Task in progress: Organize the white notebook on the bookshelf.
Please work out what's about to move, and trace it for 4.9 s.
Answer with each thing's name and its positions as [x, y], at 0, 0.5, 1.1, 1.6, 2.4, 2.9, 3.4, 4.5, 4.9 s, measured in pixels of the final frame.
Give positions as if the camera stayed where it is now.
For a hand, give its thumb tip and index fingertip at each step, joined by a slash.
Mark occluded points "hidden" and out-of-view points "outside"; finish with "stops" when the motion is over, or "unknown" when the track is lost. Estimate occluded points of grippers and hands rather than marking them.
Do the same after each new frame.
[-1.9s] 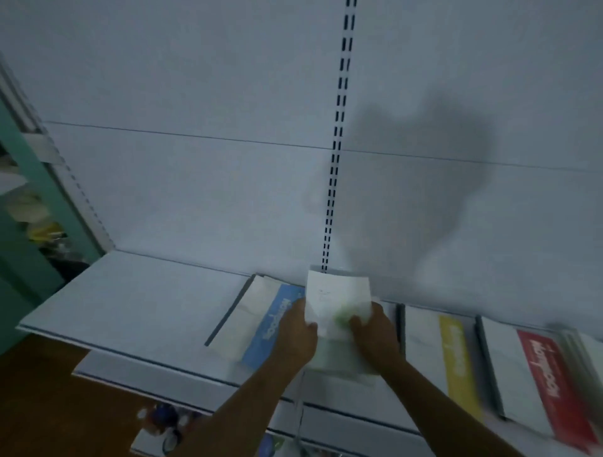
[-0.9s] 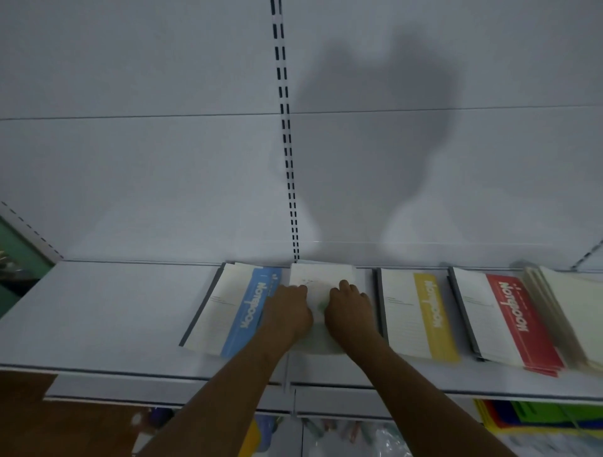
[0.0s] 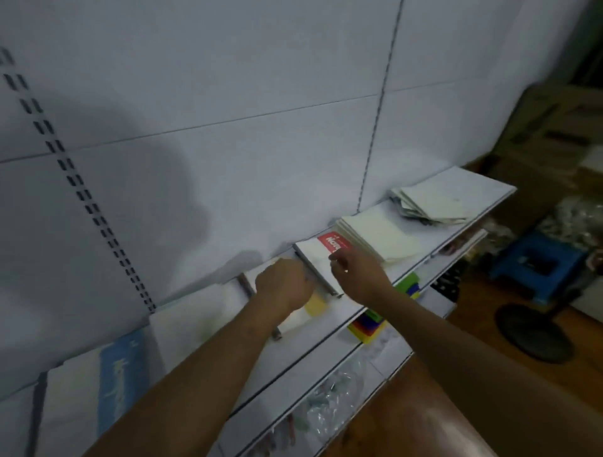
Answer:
cream white notebook: [435, 203] [435, 203] [435, 203] [435, 203] [436, 198] [440, 206] [439, 189] [384, 233] [379, 236]
left hand: [309, 272]/[299, 273] [552, 285]/[543, 293] [581, 226]/[579, 229] [518, 184]/[509, 189] [438, 199]/[425, 205] [450, 205]/[435, 208] [455, 189]/[441, 194] [382, 230]/[366, 227] [409, 200]/[397, 203]
right hand: [332, 260]/[330, 260] outside outside [561, 182]/[567, 188] [452, 194]/[450, 193] [452, 198]/[453, 197] [451, 181]/[446, 177] [397, 228]/[392, 217] [415, 194]/[409, 193]

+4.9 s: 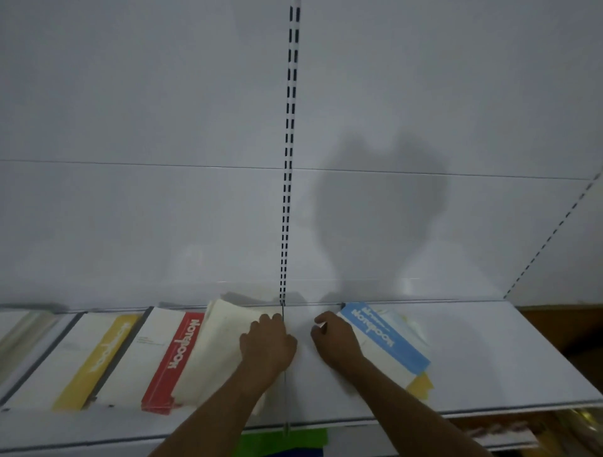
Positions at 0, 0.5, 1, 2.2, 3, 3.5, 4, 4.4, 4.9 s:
white notebook with blue stripe: [382, 346] [362, 349] [343, 343] hidden hidden outside outside outside outside
left hand: [290, 331]/[279, 324] [358, 347]/[338, 340] [339, 343]/[325, 338] unknown
right hand: [315, 325]/[317, 319] [393, 333]/[399, 331] [368, 320]/[376, 322] unknown

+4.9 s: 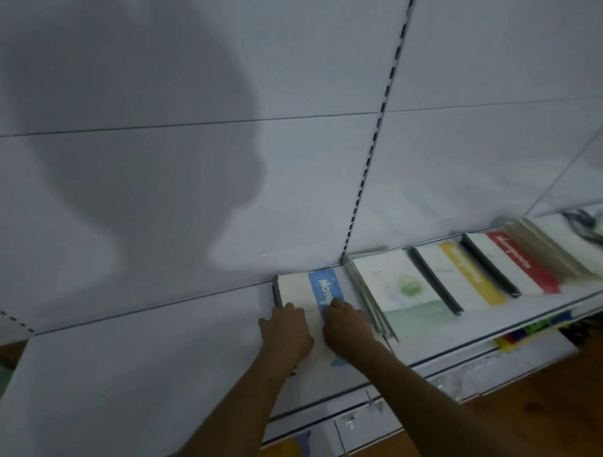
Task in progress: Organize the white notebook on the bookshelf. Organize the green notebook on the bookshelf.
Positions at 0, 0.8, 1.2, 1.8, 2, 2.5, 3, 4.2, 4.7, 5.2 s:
white notebook with blue stripe: [313, 316] [326, 307] stops
left hand: [303, 332]/[298, 317] outside/[594, 332] outside outside outside outside outside outside outside outside
right hand: [328, 317]/[328, 311] outside outside outside outside outside outside outside outside outside

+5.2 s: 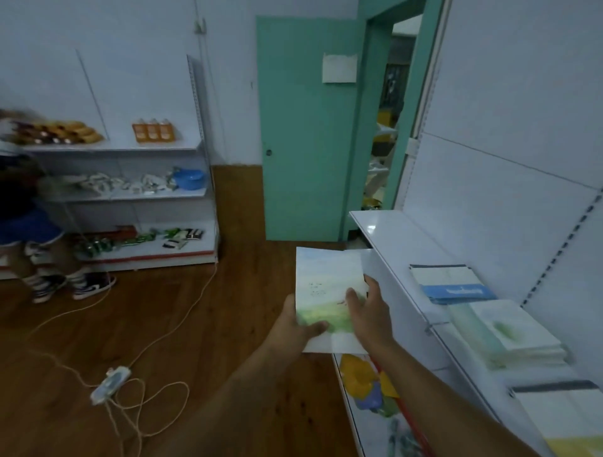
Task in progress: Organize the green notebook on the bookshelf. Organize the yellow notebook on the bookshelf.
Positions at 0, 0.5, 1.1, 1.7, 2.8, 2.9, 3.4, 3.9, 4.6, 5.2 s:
notebook with green landscape cover: [331, 300] [310, 235] [384, 219] [499, 304] [502, 322] stops
left hand: [327, 320]/[311, 296] [312, 243]/[298, 232] [375, 217]/[373, 210] [478, 290]/[487, 280] [524, 317]/[528, 318] [551, 339]/[555, 343] outside unknown
right hand: [350, 287]/[361, 275] [323, 222]/[329, 215] [398, 211]/[409, 207] [516, 302]/[537, 309] [536, 329]/[553, 339] [573, 369]/[585, 380] unknown

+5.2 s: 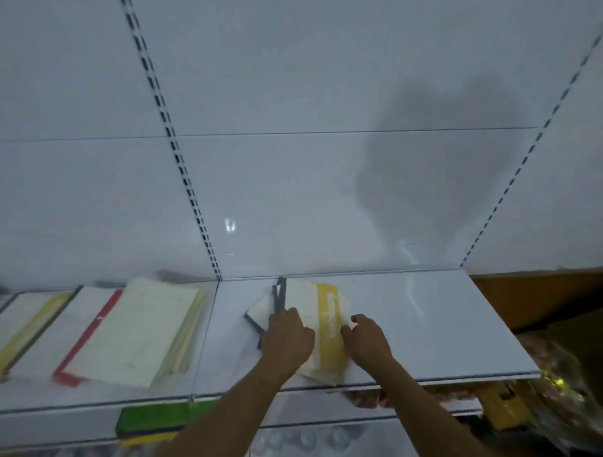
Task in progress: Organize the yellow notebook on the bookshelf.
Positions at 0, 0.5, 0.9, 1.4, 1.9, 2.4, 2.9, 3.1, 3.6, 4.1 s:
white notebooks with yellow stripe: [314, 325] [323, 330] [335, 337] [325, 350] [328, 343] [293, 318] outside outside outside outside
left hand: [305, 323]/[296, 318] [316, 342]/[304, 332] [318, 327]/[301, 312] [300, 345]/[292, 329] [308, 338]/[293, 325] [274, 320]/[271, 310] outside outside unknown
right hand: [344, 323]/[352, 318] [336, 340]/[357, 333] [351, 337]/[366, 338] [342, 353]/[354, 351] [353, 351]/[356, 344] [315, 313]/[305, 304] [19, 379]/[7, 376] outside outside outside

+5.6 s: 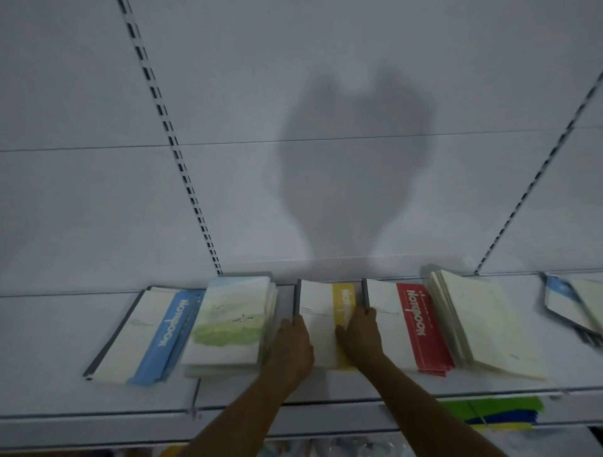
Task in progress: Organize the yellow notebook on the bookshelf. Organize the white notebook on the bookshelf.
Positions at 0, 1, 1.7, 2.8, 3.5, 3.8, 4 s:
cream white notebook: [591, 300] [591, 300] [591, 300] [591, 300] outside [569, 305] [501, 317]
left hand: [311, 341]/[300, 318] [425, 326]/[421, 330] outside outside outside outside/[595, 303] [567, 342]/[534, 330]
right hand: [341, 324]/[354, 310] [436, 329]/[434, 326] outside outside outside outside [563, 295]/[545, 289]

